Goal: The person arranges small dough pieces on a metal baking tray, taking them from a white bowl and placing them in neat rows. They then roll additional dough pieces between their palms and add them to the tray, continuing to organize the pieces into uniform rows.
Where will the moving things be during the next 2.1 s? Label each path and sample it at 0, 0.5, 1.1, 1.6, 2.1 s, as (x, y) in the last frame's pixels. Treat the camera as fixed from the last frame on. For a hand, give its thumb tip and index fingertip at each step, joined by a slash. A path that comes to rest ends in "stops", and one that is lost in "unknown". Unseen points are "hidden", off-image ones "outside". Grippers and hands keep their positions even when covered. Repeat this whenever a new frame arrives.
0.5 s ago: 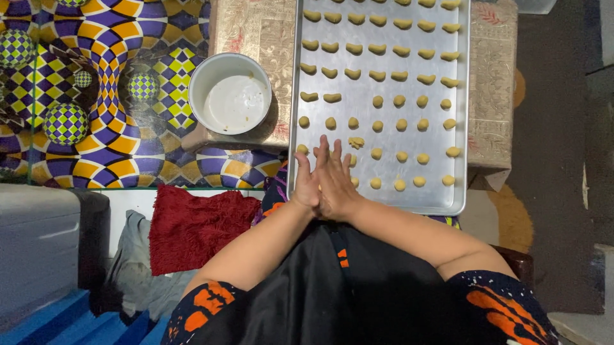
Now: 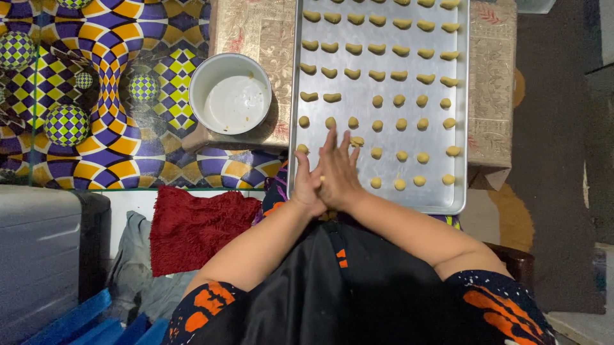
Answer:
small yellow dough piece: (322, 178) (325, 175) (343, 131) (356, 101) (349, 99)
left hand: (290, 149)/(340, 146) (284, 150)/(337, 144) (325, 152)/(331, 157) (319, 152)/(327, 153) (317, 152)/(327, 154)
right hand: (310, 188)/(333, 131) (319, 188)/(323, 171) (331, 185)/(326, 184) (359, 108)/(359, 101) (349, 108)/(350, 95)

